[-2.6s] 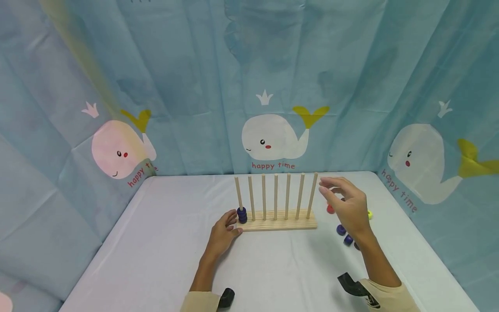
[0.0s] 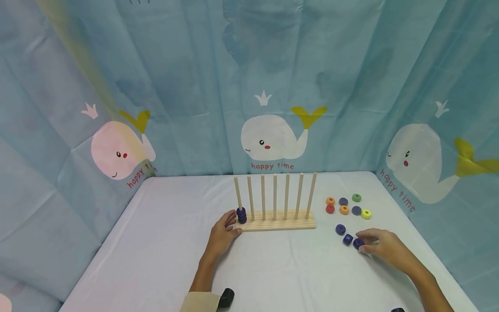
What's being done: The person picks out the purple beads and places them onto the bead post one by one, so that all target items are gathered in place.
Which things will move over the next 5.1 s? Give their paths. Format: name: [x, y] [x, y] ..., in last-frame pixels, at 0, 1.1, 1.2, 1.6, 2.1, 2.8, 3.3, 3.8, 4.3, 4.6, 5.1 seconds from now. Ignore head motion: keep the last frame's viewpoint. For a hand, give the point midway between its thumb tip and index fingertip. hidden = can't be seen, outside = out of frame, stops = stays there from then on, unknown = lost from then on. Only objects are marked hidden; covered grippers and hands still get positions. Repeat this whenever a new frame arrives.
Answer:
purple wooden bead: [359, 244] [358, 230] [356, 225] [350, 212] [336, 202] [317, 190] [301, 184] [282, 180] [264, 175] [257, 174] [248, 174]
right hand: [356, 245] [353, 232] [353, 228] [346, 214] [333, 205] [313, 193] [297, 185] [277, 183] [260, 178] [252, 176] [243, 175]

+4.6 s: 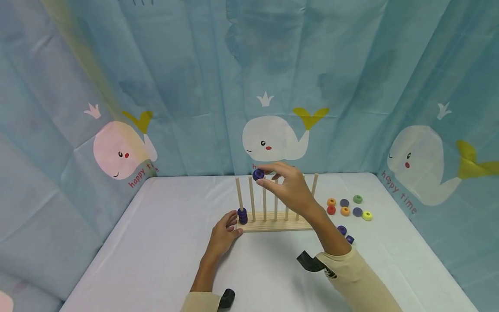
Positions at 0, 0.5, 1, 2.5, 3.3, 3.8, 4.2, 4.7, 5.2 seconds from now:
purple wooden bead: [258, 175] [250, 175] [243, 177] [242, 207] stops
right hand: [253, 177] [245, 176] [237, 177] [231, 177] [250, 175] [268, 184] [284, 192] [303, 199] [322, 203]

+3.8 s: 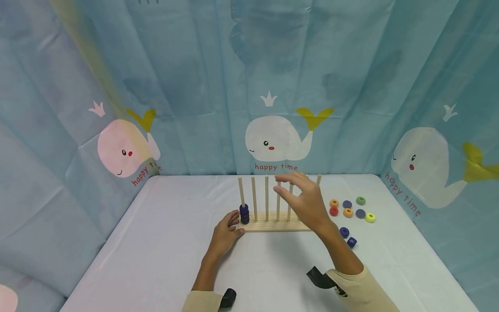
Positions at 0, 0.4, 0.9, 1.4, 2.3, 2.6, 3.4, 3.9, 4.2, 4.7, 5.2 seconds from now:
purple wooden bead: [352, 242] [352, 242] [352, 242] [352, 242] [352, 242] [352, 242] [351, 242] [352, 243] [353, 244] [350, 236] [343, 227]
right hand: [271, 184] [287, 192] [306, 200] [324, 204] [342, 220] [344, 226] [346, 242] [347, 246] [348, 245] [345, 238] [338, 229]

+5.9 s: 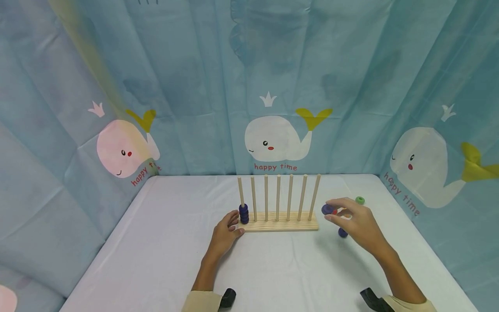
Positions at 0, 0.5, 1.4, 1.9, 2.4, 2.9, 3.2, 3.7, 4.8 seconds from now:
purple wooden bead: [327, 210] [319, 199] [283, 179] [262, 174] [251, 175] [243, 177] [240, 176] [238, 176] [243, 203]
right hand: [324, 212] [315, 201] [278, 183] [256, 175] [245, 177] [236, 179] [234, 178] [232, 177] [257, 179]

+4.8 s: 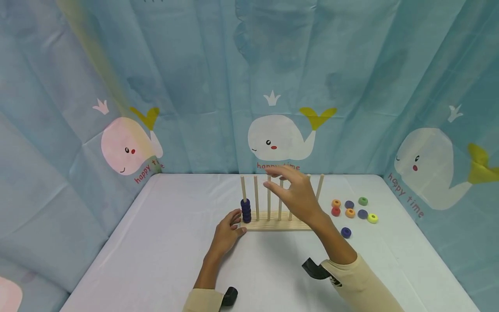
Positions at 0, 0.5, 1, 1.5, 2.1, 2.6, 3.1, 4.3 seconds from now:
right hand: [260, 178] [286, 186] [313, 195] [330, 205] [338, 213] [341, 221] [341, 228] [340, 237]

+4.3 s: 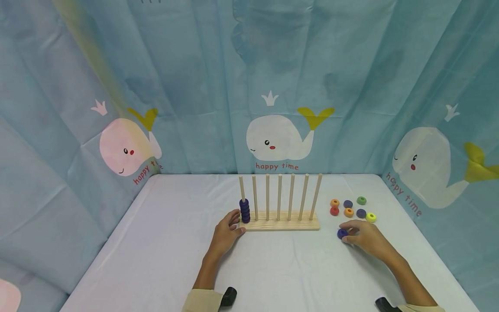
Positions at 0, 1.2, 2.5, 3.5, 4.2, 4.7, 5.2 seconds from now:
purple wooden bead: [342, 233] [332, 214] [286, 186] [256, 175] [245, 176] [242, 174] [240, 174]
right hand: [339, 236] [327, 217] [281, 190] [251, 177] [238, 177] [236, 175] [234, 176]

